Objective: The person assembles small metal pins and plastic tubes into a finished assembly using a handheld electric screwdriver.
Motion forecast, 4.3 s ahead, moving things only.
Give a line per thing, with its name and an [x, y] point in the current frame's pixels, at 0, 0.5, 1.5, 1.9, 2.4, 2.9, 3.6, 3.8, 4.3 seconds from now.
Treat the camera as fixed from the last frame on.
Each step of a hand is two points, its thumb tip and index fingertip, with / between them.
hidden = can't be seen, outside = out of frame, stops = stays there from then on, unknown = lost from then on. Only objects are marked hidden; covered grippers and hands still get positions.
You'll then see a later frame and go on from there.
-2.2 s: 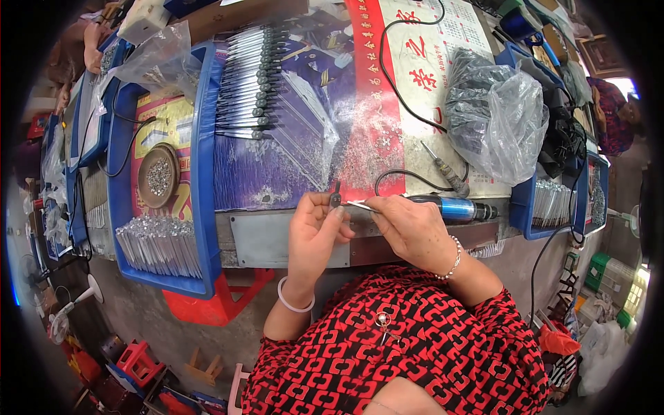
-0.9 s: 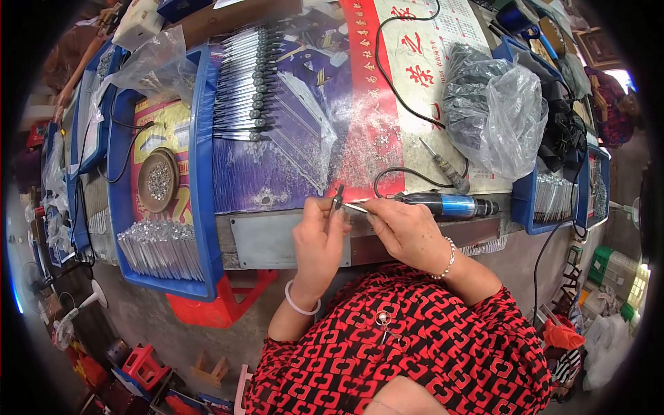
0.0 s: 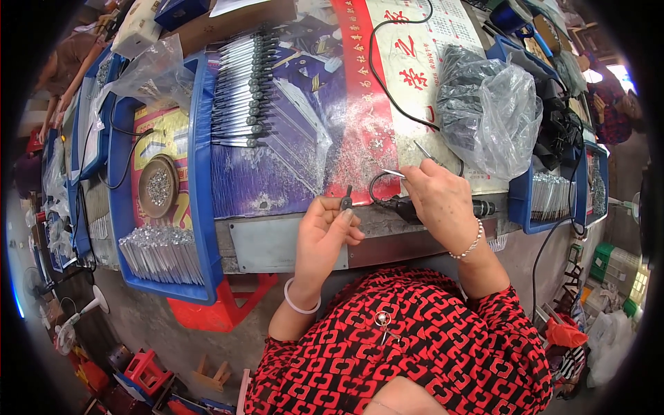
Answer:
slim silver metal rod tool: [395, 173] [441, 191] [492, 182] stops
small screwdriver with taped grey handle: [433, 159] [433, 159] [433, 195] [398, 227] [393, 226] [387, 219] [388, 219] [389, 213] [385, 217]
left hand: [346, 212]/[345, 207] [353, 211]/[352, 201] [354, 211]/[351, 201] [340, 211]/[354, 194] [334, 208]/[347, 191] [339, 210]/[340, 187] [344, 210]/[346, 188] [346, 210]/[346, 188] [346, 210]/[339, 192]
right hand: [410, 183]/[411, 174] [454, 199]/[452, 189] [438, 206]/[442, 185] [406, 244]/[400, 218] [399, 240]/[392, 214] [394, 239]/[391, 212] [399, 238]/[387, 221] [399, 236]/[391, 213] [392, 237]/[387, 214]

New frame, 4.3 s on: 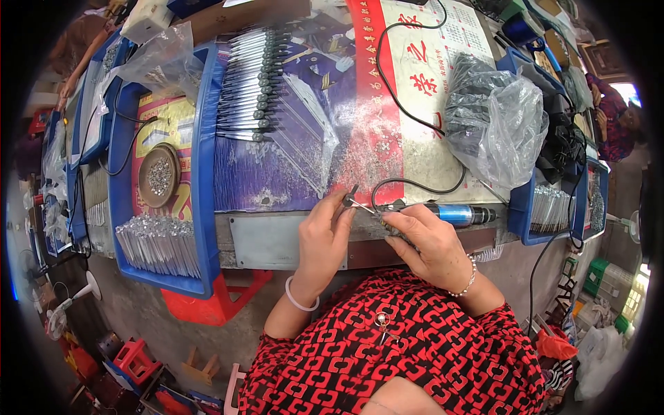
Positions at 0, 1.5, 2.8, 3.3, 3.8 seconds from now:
small screwdriver with taped grey handle: [388, 220] [388, 220] [448, 173] stops
dark plastic compass head: [350, 197] [352, 199] [360, 207] [374, 210] [378, 211]
left hand: [349, 211]/[342, 192] [352, 211]/[347, 191] [363, 220]/[357, 203] [375, 221]/[369, 212] [381, 222]/[375, 213]
right hand: [394, 241]/[390, 218] [392, 234]/[389, 212] [492, 192]/[494, 186] [496, 190]/[491, 171] [494, 192]/[490, 173]

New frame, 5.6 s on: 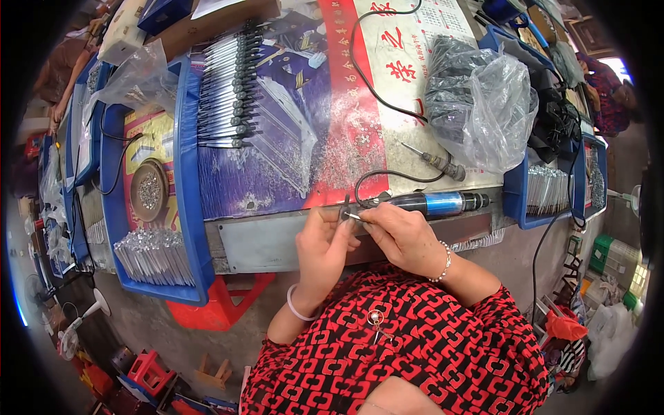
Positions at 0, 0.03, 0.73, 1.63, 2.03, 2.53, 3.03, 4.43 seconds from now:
slim silver metal rod tool: [357, 218] [357, 218] [368, 186] [347, 208] [346, 208] [343, 206] [412, 182] [158, 4]
dark plastic compass head: [345, 210] [346, 209] [333, 201] [336, 201] [335, 201] [333, 201] [326, 197] [318, 207]
left hand: [348, 220]/[341, 216] [348, 220]/[342, 217] [337, 213]/[331, 196] [340, 213]/[331, 194] [341, 212]/[330, 192] [339, 213]/[328, 191] [334, 208]/[325, 187] [318, 222]/[331, 209]
right hand: [374, 225]/[367, 215] [373, 226]/[367, 215] [383, 206]/[375, 193] [366, 221]/[358, 208] [365, 222]/[360, 211] [365, 222]/[358, 210] [424, 199]/[421, 184] outside

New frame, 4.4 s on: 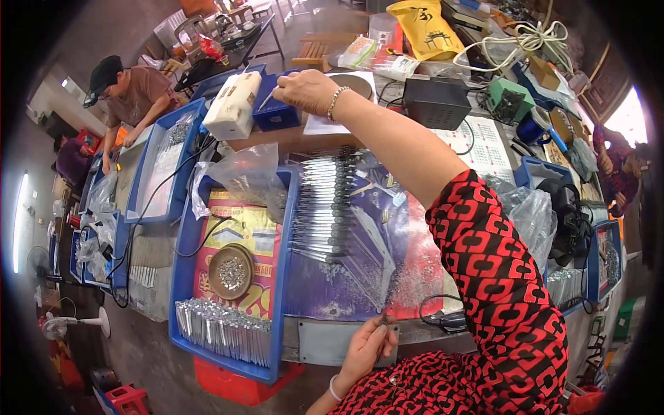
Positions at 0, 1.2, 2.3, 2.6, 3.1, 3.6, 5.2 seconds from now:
slim silver metal rod tool: [268, 99] [285, 88] [285, 88] [285, 88] hidden hidden hidden
dark plastic compass head: [383, 315] [406, 329] hidden hidden hidden hidden hidden
pair of metal compass legs: hidden [405, 349] [365, 342] [372, 341] [374, 352] [369, 356] [378, 351]
left hand: [382, 327]/[392, 318] [397, 334]/[413, 344] [347, 325]/[369, 332] [358, 325]/[379, 332] [363, 338]/[384, 341] [360, 342]/[379, 346] [367, 336]/[379, 340]
right hand: [287, 96]/[284, 96] [411, 336]/[411, 336] [534, 162]/[533, 160] [476, 250]/[473, 242] [397, 292]/[398, 285] [416, 288]/[417, 281] [458, 314]/[457, 307]

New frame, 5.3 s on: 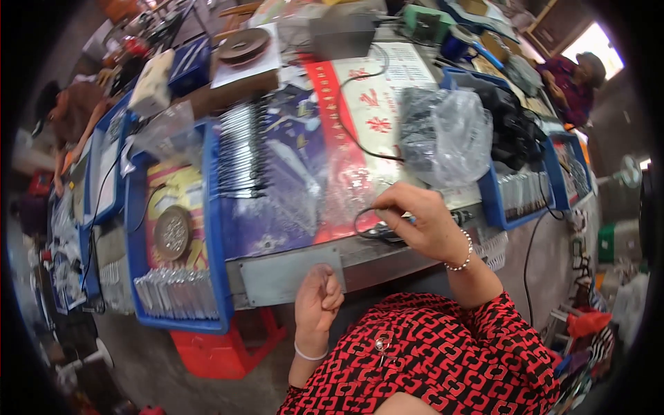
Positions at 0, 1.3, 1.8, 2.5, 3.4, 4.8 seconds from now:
small screwdriver with taped grey handle: [414, 191] [414, 191] [414, 191] [414, 191] [414, 191] [175, 179]
pair of metal compass legs: [324, 285] [328, 289] [337, 283] [350, 276] [363, 278] [326, 284]
dark plastic compass head: hidden hidden hidden hidden [364, 256] [324, 263]
left hand: [310, 271]/[325, 272] [316, 274]/[331, 275] [324, 268]/[341, 271] [340, 259]/[358, 265] [354, 261]/[374, 268] [314, 266]/[333, 269]
right hand: [386, 213]/[381, 206] [436, 132]/[427, 119] [433, 138]/[430, 128] [405, 222]/[395, 220] [363, 239]/[364, 244] [180, 184]/[182, 177]

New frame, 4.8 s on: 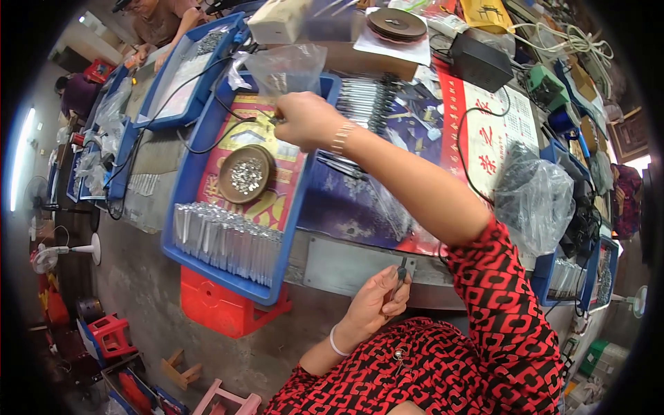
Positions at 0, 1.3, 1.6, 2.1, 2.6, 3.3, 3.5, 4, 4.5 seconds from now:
small screwdriver with taped grey handle: [278, 118] [288, 128] stops
pair of metal compass legs: [394, 290] [433, 305] [430, 302] [417, 305] [406, 297] [397, 289] [397, 286] [411, 289] [404, 290]
dark plastic compass head: [402, 271] [445, 286] [447, 276] [426, 287] [414, 280] [402, 271] [401, 266] [416, 270] [408, 271]
tiny round grey cap: hidden hidden hidden hidden hidden [416, 227] [417, 266] [422, 279] [413, 277]
left hand: [391, 269]/[407, 279] [430, 285]/[445, 302] [424, 280]/[442, 295] [414, 281]/[425, 296] [399, 277]/[416, 288] [390, 270]/[409, 277] [390, 268]/[408, 271] [408, 273]/[414, 283] [399, 273]/[409, 280]
right hand: [285, 127]/[287, 120] [453, 267]/[437, 281] [458, 261]/[442, 270] [432, 274]/[424, 280] [420, 256]/[410, 266] [427, 232]/[429, 226] [424, 268]/[428, 262] [426, 280]/[431, 278] [418, 280]/[419, 278]

